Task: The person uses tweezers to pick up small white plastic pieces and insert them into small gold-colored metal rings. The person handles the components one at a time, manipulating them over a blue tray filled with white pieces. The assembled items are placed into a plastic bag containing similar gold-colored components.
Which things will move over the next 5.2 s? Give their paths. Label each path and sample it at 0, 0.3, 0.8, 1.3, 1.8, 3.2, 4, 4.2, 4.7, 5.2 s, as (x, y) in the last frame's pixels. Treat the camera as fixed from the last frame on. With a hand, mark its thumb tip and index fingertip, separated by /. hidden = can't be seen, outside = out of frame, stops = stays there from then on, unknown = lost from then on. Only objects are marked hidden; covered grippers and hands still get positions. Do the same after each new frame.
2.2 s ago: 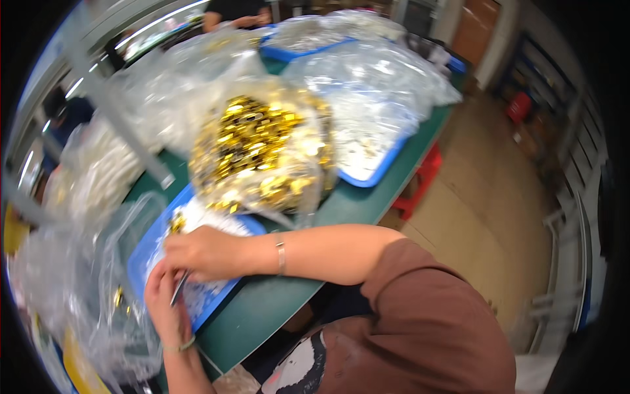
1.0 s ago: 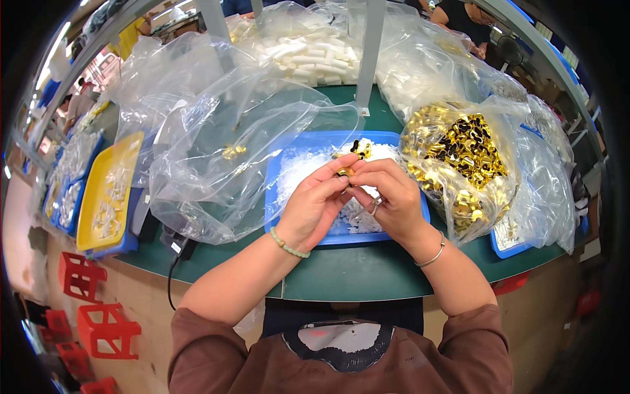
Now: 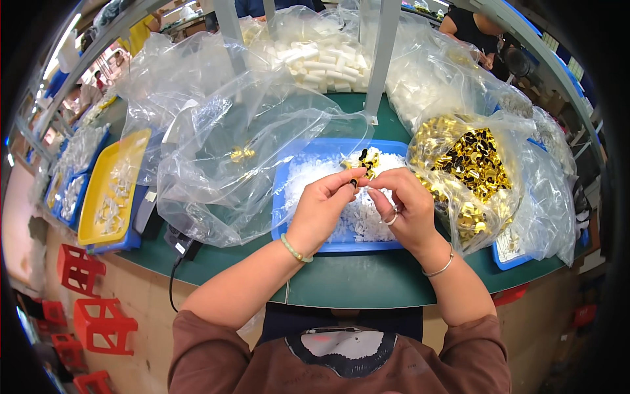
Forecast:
metal tweezers: hidden hidden (422, 203) (398, 210) (395, 208) (400, 189) (342, 233) stops
small gold metal ring: (353, 182) (353, 184) (357, 181) (352, 181) (353, 184) (341, 173) stops
left hand: (354, 187)/(363, 172) (355, 187)/(364, 173) (357, 185)/(364, 169) (351, 185)/(359, 169) (351, 188)/(358, 174) (341, 175)/(350, 161) (340, 173)/(342, 151) (342, 176)/(342, 152) (341, 169)/(344, 153) (335, 166)/(342, 152)
right hand: (372, 194)/(374, 184) (374, 195)/(376, 184) (415, 185)/(396, 189) (369, 202)/(371, 189) (368, 203)/(370, 192) (379, 185)/(377, 179) (359, 230)/(351, 219) (355, 228)/(355, 221) (356, 224)/(357, 220) (356, 217)/(353, 212)

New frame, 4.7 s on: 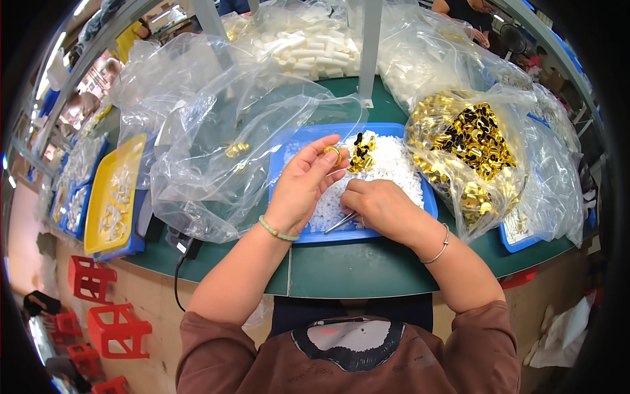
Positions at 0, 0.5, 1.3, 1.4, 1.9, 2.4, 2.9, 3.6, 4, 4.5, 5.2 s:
metal tweezers: (342, 223) (341, 220) (395, 182) (406, 174) (409, 164) (408, 161) (396, 187) (407, 182) (409, 167) (403, 165) (404, 154)
small gold metal ring: (333, 155) (334, 157) (359, 169) (361, 168) (364, 170) (361, 164) (359, 167) (362, 166) (363, 170) (362, 173) (367, 181)
left hand: (334, 156)/(338, 139) (329, 153)/(336, 138) (351, 166)/(364, 151) (352, 166)/(364, 152) (356, 166)/(368, 161) (350, 160)/(365, 159) (349, 162)/(361, 158) (352, 164)/(361, 163) (353, 166)/(367, 169) (355, 167)/(368, 169) (359, 173)/(372, 177)
right hand: (356, 211)/(356, 208) (355, 204)/(352, 199) (369, 178)/(372, 168) (370, 176)/(372, 169) (372, 173)/(374, 168) (370, 168)/(371, 162) (368, 177)/(369, 167) (374, 173)/(377, 165) (373, 172)/(373, 168) (371, 172)/(367, 165) (374, 174)/(366, 172)

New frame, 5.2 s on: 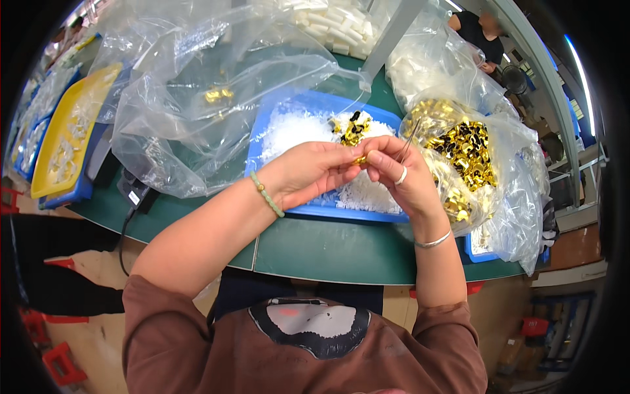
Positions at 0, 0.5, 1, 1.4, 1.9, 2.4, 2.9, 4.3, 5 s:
metal tweezers: (408, 143) (409, 145) (412, 145) (402, 156) (395, 151) (373, 166) (354, 179) (375, 151) (375, 149)
small gold metal ring: (360, 160) (360, 160) (363, 157) (356, 142) (338, 111) hidden hidden hidden hidden
left hand: (354, 149)/(364, 157) (355, 149)/(364, 156) (356, 147)/(363, 153) (353, 150)/(353, 123) (322, 123)/(326, 115) (224, 112)/(221, 105) (345, 148)/(343, 142) (343, 156)/(346, 144) (347, 166)/(353, 153)
right hand: (371, 154)/(362, 150) (371, 156)/(362, 149) (372, 156)/(365, 139) (373, 153)/(364, 139) (380, 150)/(376, 137) (423, 138)/(412, 126) (358, 187)/(361, 172) (368, 157)/(369, 153) (365, 158)/(364, 154)

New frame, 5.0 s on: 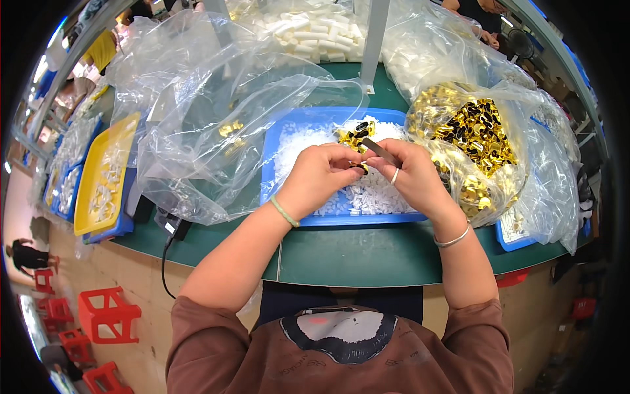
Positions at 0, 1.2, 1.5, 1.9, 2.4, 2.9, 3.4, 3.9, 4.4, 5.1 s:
metal tweezers: (381, 152) (377, 150) (375, 152) (373, 157) (374, 157) (375, 153) (392, 141) (427, 161) (409, 156) (393, 155)
small gold metal ring: (358, 165) (358, 159) (357, 157) (357, 158) (358, 157) (358, 155) (360, 156) (362, 157) (356, 157) (349, 147)
left hand: (357, 174)/(362, 160) (354, 169)/(359, 153) (351, 168)/(358, 155) (352, 169)/(359, 155) (355, 162)/(359, 152) (352, 154)/(358, 148) (352, 155)/(354, 150) (354, 157)/(358, 151) (350, 154)/(357, 149) (345, 149)/(354, 137)
right hand: (372, 163)/(372, 159) (368, 159)/(369, 157) (366, 158)/(368, 155) (365, 164)/(370, 157) (365, 164)/(371, 153) (364, 159)/(376, 149) (376, 147)/(379, 143) (409, 136)/(400, 142) (385, 146)/(383, 145) (372, 157)/(371, 146)

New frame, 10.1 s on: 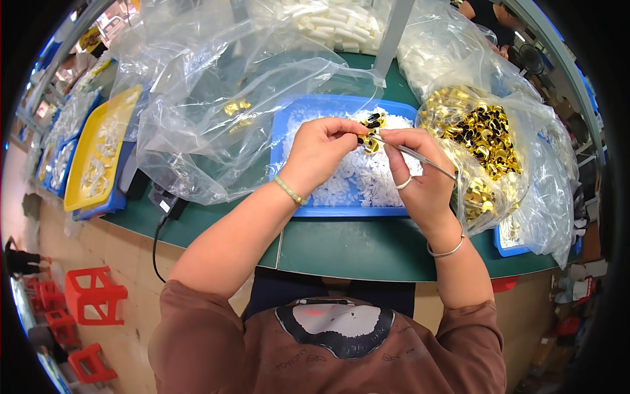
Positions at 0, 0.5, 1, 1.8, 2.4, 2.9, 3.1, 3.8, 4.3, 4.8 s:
metal tweezers: (417, 156) (419, 156) (427, 158) (404, 165) (394, 161) (393, 159) (397, 159) (395, 161) (374, 171) (352, 180)
small gold metal ring: (361, 140) (361, 136) (362, 141) (359, 130) (358, 133) (359, 134) (357, 130) (361, 133) (352, 123) (352, 123)
left hand: (356, 139)/(363, 132) (355, 134)/(366, 129) (358, 136)/(367, 132) (350, 128)/(360, 121) (351, 131)/(361, 124) (353, 136)/(362, 125) (352, 134)/(359, 124) (356, 133)/(363, 129) (346, 120)/(354, 112) (350, 123)/(356, 116)
right hand: (388, 148)/(389, 137) (402, 145)/(396, 135) (408, 147)/(396, 138) (379, 154)/(377, 136) (375, 152)/(371, 139) (374, 151)/(374, 139) (377, 150)/(377, 139) (378, 153)/(378, 142) (381, 172)/(374, 160) (362, 183)/(363, 176)

